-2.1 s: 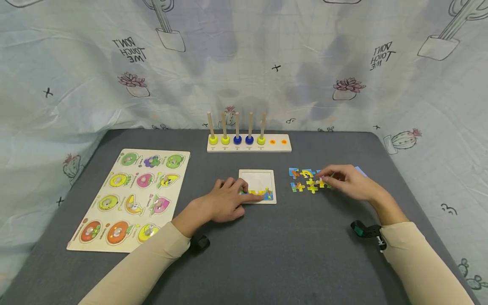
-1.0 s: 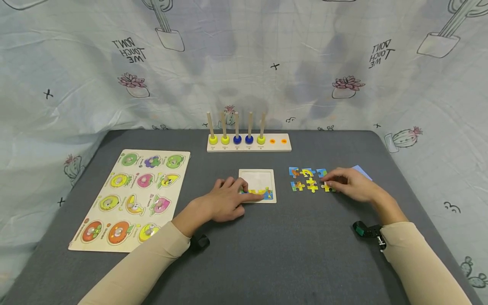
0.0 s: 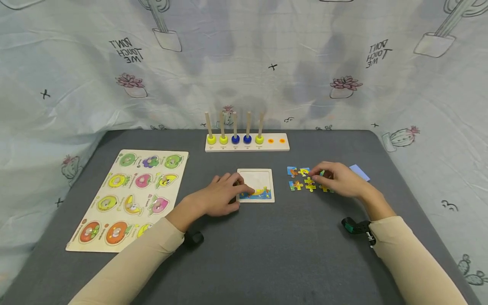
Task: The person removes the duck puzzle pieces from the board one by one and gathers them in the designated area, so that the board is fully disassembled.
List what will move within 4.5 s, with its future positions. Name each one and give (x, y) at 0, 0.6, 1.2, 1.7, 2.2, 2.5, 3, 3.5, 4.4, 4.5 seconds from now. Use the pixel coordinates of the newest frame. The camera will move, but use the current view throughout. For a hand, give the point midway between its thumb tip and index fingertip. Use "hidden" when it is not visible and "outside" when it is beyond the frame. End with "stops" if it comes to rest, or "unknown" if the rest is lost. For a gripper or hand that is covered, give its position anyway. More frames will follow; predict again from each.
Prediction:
left hand: (245, 198) (242, 191) (243, 188) stops
right hand: (311, 179) (282, 179) (259, 184) (248, 188) (243, 192) stops

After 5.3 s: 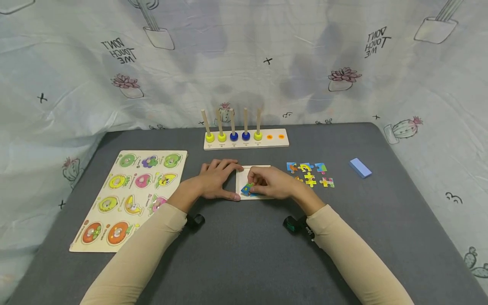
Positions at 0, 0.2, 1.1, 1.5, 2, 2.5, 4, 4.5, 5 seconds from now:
blue and green jigsaw corner piece: (247, 189) (249, 188) (263, 182) (268, 182) (277, 183) (288, 183) (297, 196) (296, 198) (296, 201)
right hand: (247, 189) (249, 187) (260, 177) (266, 176) (275, 178) (287, 179) (296, 193) (296, 193) (289, 190)

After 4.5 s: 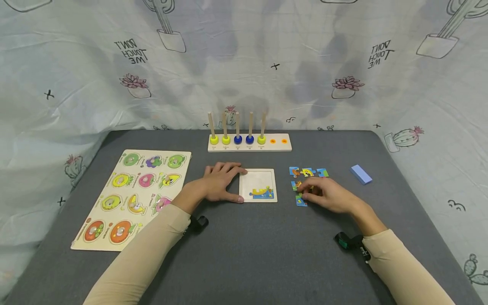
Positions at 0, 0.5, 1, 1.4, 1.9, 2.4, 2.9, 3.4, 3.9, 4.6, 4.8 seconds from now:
yellow and blue jigsaw edge piece: (258, 194) (258, 194) (258, 194) (258, 194) (258, 194) (257, 194) (257, 190) (258, 190) (261, 183) (271, 184) (277, 184)
right hand: (300, 197) (293, 193) (270, 190) (259, 189) (251, 190) (251, 191) (250, 191) (250, 194) (253, 186) (263, 186) (269, 186)

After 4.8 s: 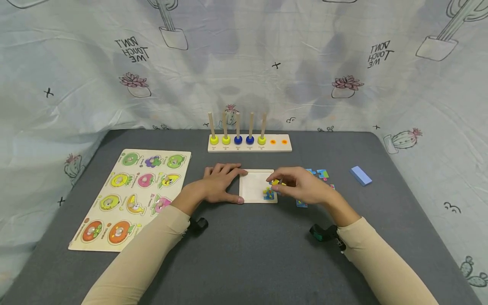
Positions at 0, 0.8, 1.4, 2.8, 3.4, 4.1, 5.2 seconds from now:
yellow and blue jigsaw edge piece: (277, 184) (302, 187) (316, 191) (317, 200) stops
right hand: (269, 186) (293, 190) (307, 193) (313, 200) (309, 196) (288, 191) (265, 191)

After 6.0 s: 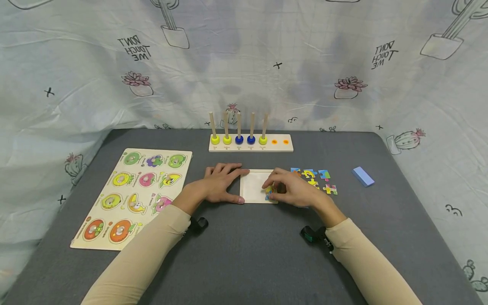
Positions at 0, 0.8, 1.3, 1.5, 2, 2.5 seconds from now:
blue jigsaw corner piece with yellow-green patch: (270, 193) (271, 192) (285, 191) (292, 192) (307, 193) (327, 195)
right hand: (263, 195) (266, 195) (280, 195) (286, 197) (303, 197) (323, 198)

